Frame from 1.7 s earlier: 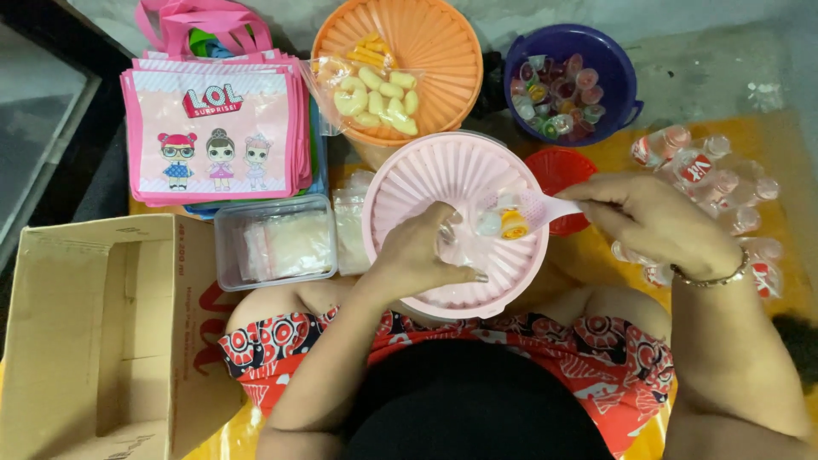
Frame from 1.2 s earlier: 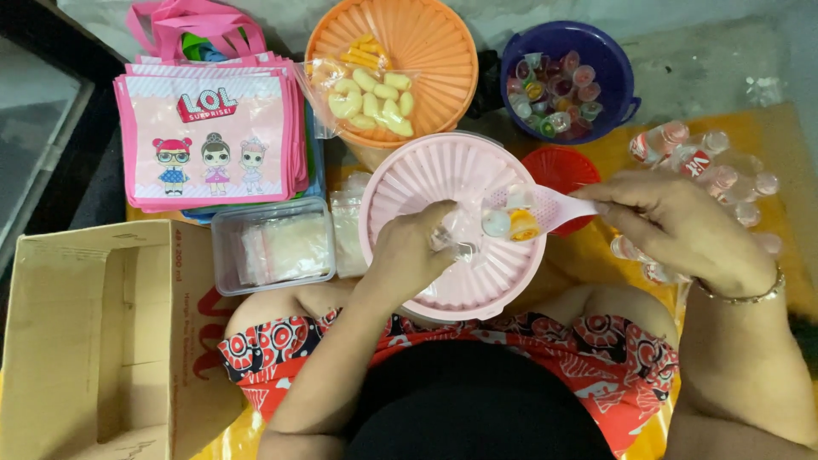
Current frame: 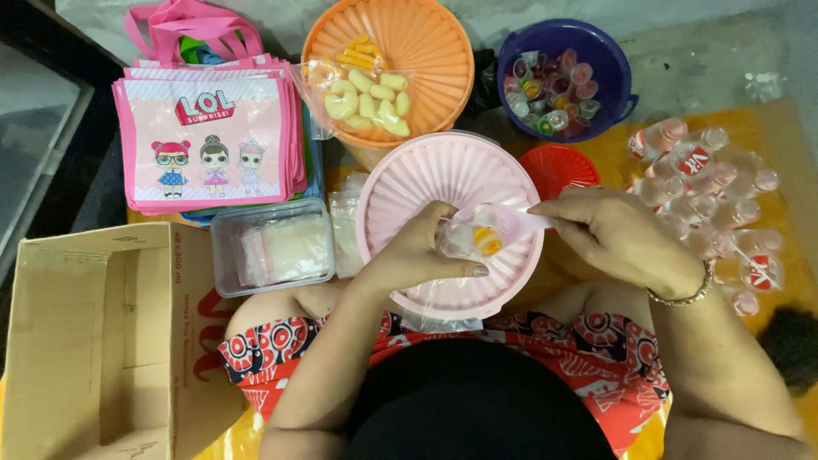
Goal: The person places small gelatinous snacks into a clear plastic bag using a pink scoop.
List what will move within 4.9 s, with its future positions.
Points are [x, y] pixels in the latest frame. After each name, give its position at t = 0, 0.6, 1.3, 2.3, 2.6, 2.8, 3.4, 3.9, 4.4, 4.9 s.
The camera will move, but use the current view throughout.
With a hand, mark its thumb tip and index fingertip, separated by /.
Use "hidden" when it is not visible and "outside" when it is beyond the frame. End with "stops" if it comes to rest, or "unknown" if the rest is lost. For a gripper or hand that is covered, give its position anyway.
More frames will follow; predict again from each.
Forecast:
pink plastic scoop: [514, 224] [505, 222] [503, 222] [488, 215] [491, 217] [500, 219] [508, 209] [491, 182] [484, 175] [504, 154]
clear plastic zip bag: [455, 250] [444, 256] [446, 255] [448, 256] [452, 256] [455, 258] [452, 254] [466, 248] [473, 245] [478, 250]
orange jelly cup: [487, 240] [482, 239] [481, 250] [470, 233] [477, 235] [481, 239] [474, 224] [478, 208] [472, 209] [480, 226]
whitish clear jelly cup: [461, 236] [460, 235] [458, 238] hidden hidden hidden [444, 218] [446, 216] hidden hidden
left hand: [482, 271]/[465, 220] [450, 243]/[453, 211] [451, 256]/[458, 228] [466, 227]/[463, 192] [471, 227]/[470, 198] [467, 218]/[469, 202] [471, 227]/[459, 213] [472, 224]/[460, 201] [469, 229]/[461, 211] [475, 237]/[488, 222]
right hand: [557, 225]/[530, 213] [554, 219]/[527, 209] [535, 208]/[512, 213] [510, 209]/[523, 221] [517, 210]/[529, 221] [527, 224]/[532, 222] [544, 207]/[571, 220] [480, 222]/[486, 212] [485, 219]/[489, 208] [498, 215]/[497, 201]

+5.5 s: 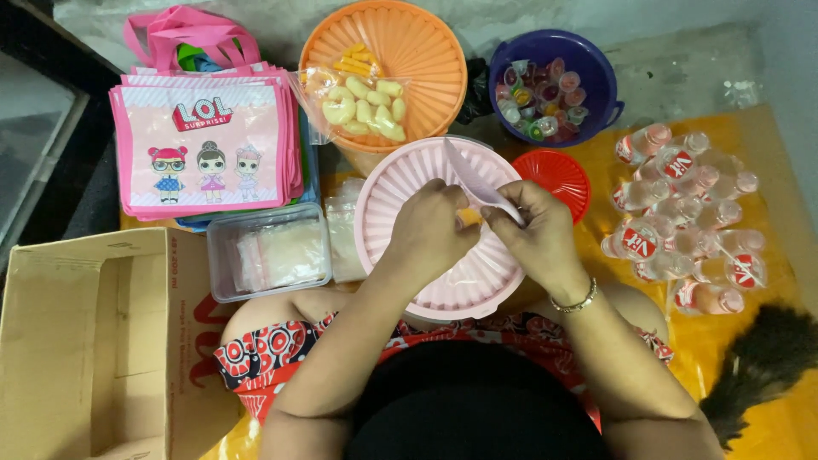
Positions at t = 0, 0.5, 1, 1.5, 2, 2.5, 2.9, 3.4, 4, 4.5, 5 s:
pink plastic scoop: [478, 183] [473, 192] [470, 196] [491, 181] [531, 163] [492, 184] [490, 215] [529, 176] [524, 200] [485, 245] [499, 243]
clear plastic zip bag: [470, 249] [468, 246] [456, 240] [470, 238] [474, 235] [464, 241] [463, 238] [470, 224] [452, 235] [438, 241] [445, 242]
orange jelly cup: [469, 216] [467, 210] [463, 216] [488, 225] [479, 223] [464, 223] [467, 229] [472, 237] [479, 249] [472, 272] [470, 281]
whitish clear jelly cup: hidden hidden hidden hidden hidden hidden hidden [466, 229] [449, 246] [440, 253] [441, 253]
left hand: [480, 231]/[466, 211] [472, 224]/[451, 209] [454, 222]/[454, 207] [454, 215]/[451, 205] [454, 229]/[436, 195] [440, 217]/[444, 212] [461, 200]/[471, 194] [493, 286]/[488, 200] [464, 280]/[470, 238] [468, 268]/[483, 243] [474, 268]/[481, 245]
right hand: [491, 213]/[491, 199] [484, 228]/[489, 203] [475, 233]/[476, 221] [499, 224]/[489, 215] [505, 219]/[501, 213] [489, 228]/[486, 217] [484, 249]/[492, 219] [489, 226]/[503, 219] [487, 261]/[488, 225] [477, 277]/[479, 255] [485, 275]/[484, 264]

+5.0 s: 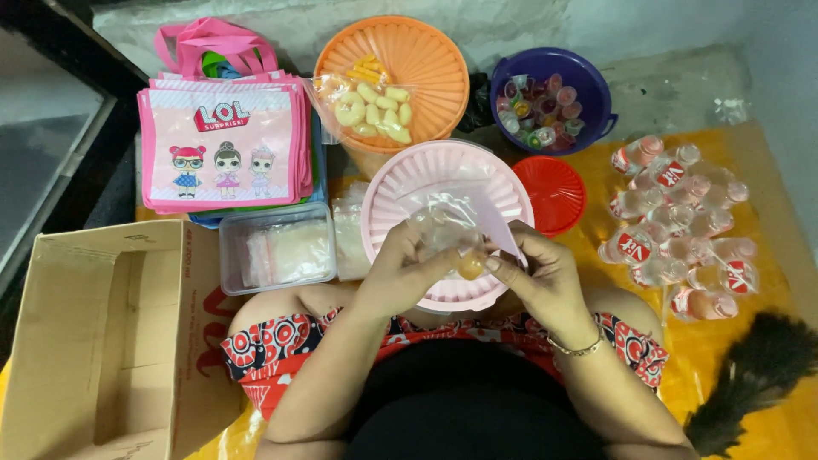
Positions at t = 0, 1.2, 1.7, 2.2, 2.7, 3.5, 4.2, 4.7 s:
pink plastic scoop: [497, 230] [517, 214] [540, 216] [536, 212] [520, 209] [501, 224] stops
clear plastic zip bag: [447, 227] [473, 243] [489, 262] [491, 259] [482, 253] [454, 232] [453, 239] [448, 242]
orange jelly cup: [470, 264] [493, 274] [494, 288] [488, 290] [494, 290] [488, 260] [481, 261] [471, 272]
whitish clear jelly cup: [444, 238] [474, 248] [472, 253] [471, 257] [469, 261] [448, 247] [446, 250] [434, 245]
left hand: [474, 250]/[480, 229] [486, 275]/[472, 236] [485, 285]/[479, 280] [477, 277]/[484, 268] [494, 287]/[492, 260] [480, 268]/[464, 239] [479, 281]/[459, 217] [471, 258]/[449, 210]
right hand: [484, 260]/[483, 250] [496, 265]/[503, 258] [521, 275]/[518, 258] [492, 269]/[501, 250] [490, 257]/[501, 247] [503, 256]/[499, 256] [498, 257]/[493, 254] [486, 261]/[493, 263]

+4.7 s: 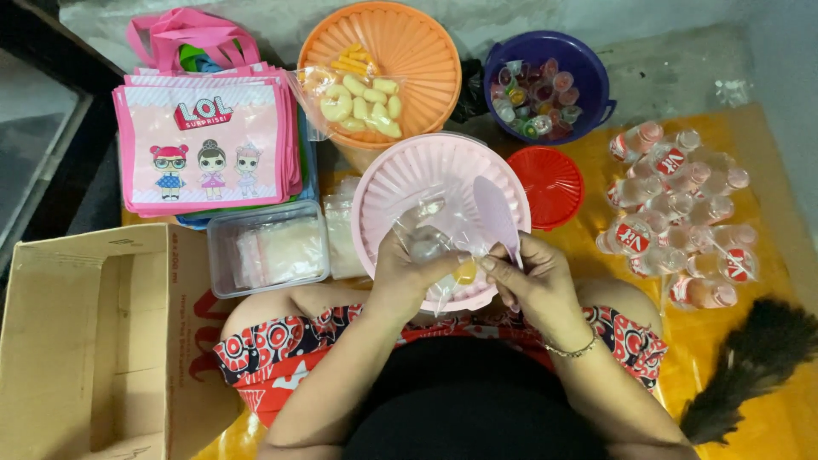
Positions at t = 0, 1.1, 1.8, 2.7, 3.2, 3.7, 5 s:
pink plastic scoop: [498, 217] [500, 223] [522, 199] [537, 202] [514, 205] [547, 202] [557, 78]
clear plastic zip bag: [441, 240] [442, 240] [456, 237] [453, 225] [450, 233] [457, 237] [431, 151]
orange jelly cup: [465, 271] [470, 267] [482, 261] [477, 257] [470, 271] [471, 273] [447, 193]
whitish clear jelly cup: [427, 244] [428, 245] [448, 246] [436, 236] [431, 246] [442, 248] [418, 169]
left hand: [465, 258]/[442, 208] [463, 274]/[440, 225] [478, 291]/[436, 199] [470, 273]/[448, 233] [467, 267]/[447, 232] [462, 264]/[461, 240] [434, 194]/[438, 156]
right hand: [482, 259]/[489, 261] [493, 259]/[485, 257] [496, 244]/[499, 246] [515, 246]/[508, 241] [512, 245]/[496, 250] [503, 252]/[514, 237] [586, 89]/[582, 87]

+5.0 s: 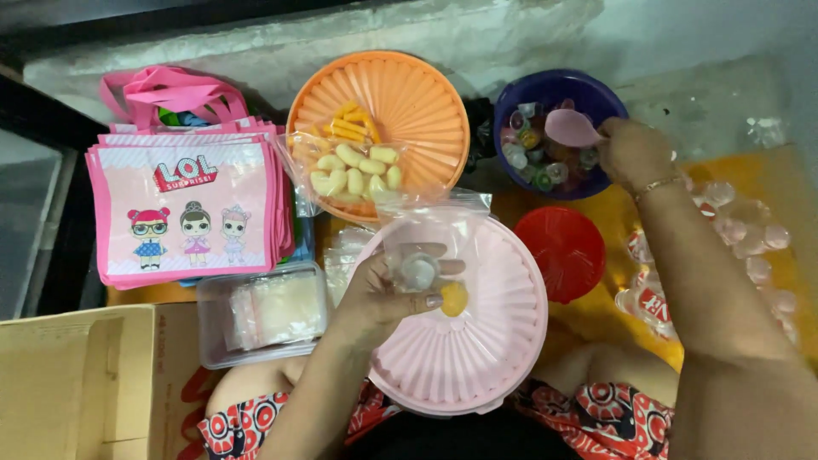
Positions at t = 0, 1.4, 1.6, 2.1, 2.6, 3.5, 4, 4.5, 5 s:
pink plastic scoop: [574, 129] [571, 153] [563, 157] [566, 165] [551, 145] [576, 146] [523, 271] [555, 279] [574, 287]
clear plastic zip bag: [435, 249] [444, 243] [443, 241] [442, 235] [443, 235] [449, 266] [428, 360] [458, 323] [479, 305]
orange jelly cup: [452, 299] [465, 286] [464, 282] [462, 278] [459, 277] [455, 310] [421, 391] [435, 359] [428, 356]
whitish clear jelly cup: [419, 270] [434, 264] [434, 259] [432, 254] [430, 251] [420, 309] [395, 385] [430, 339] [429, 333]
dark purple jelly cup: hidden hidden hidden hidden hidden [549, 139] [493, 271] [523, 275] [542, 282]
left hand: [438, 302]/[443, 252] [452, 288]/[452, 252] [458, 283]/[451, 248] [452, 271]/[444, 245] [449, 271]/[444, 245] [428, 276]/[444, 255] [411, 359]/[434, 338] [444, 316]/[455, 316] [479, 367]/[439, 260]
right hand: [606, 144]/[601, 138] [598, 157]/[594, 155] [577, 164]/[572, 169] [592, 169]/[591, 166] [573, 152]/[575, 153] [616, 157]/[609, 152] [571, 280]/[558, 268] [598, 293]/[590, 278] [619, 303]/[608, 287]

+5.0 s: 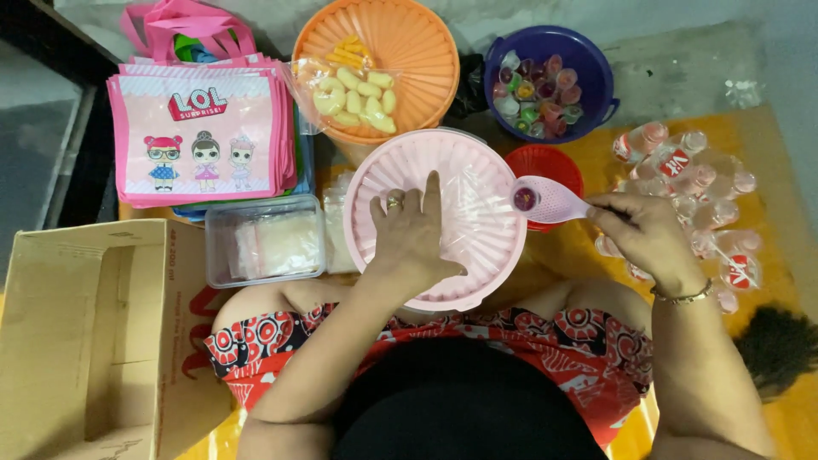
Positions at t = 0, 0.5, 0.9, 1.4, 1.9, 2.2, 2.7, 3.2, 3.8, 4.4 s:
pink plastic scoop: [553, 202] [558, 213] [556, 232] [523, 235] [514, 240] [511, 235] [502, 236] [500, 235] [502, 221] [440, 214]
clear plastic zip bag: [467, 215] [471, 231] [446, 231] [440, 230] [439, 220] [437, 221] [437, 222] [437, 227] [417, 224] [445, 244]
orange jelly cup: [420, 257] [414, 253] [409, 250] [407, 248] [410, 248] [412, 248] [414, 248] [415, 250] [405, 250] hidden
whitish clear jelly cup: [421, 237] [420, 230] [418, 224] [417, 222] [417, 222] [415, 221] [420, 222] [420, 223] [405, 222] hidden
dark purple jelly cup: [525, 199] [531, 211] [528, 229] [495, 235] [484, 238] [481, 235] [478, 238] [470, 234] [461, 229] hidden
left hand: [466, 272]/[432, 173] [479, 253]/[456, 209] [494, 254]/[469, 249] [471, 251]/[472, 248] [466, 245]/[471, 236] [459, 240]/[460, 234] [470, 246]/[462, 235] [489, 256]/[479, 249] [457, 238]/[457, 232] [451, 241]/[445, 227]
right hand: [593, 211]/[584, 201] [600, 225]/[593, 215] [595, 242]/[588, 233] [567, 244]/[558, 230] [551, 246]/[542, 231] [544, 248]/[539, 232] [531, 252]/[530, 238] [523, 257]/[526, 241] [540, 244]/[548, 231] [464, 234]/[465, 205]

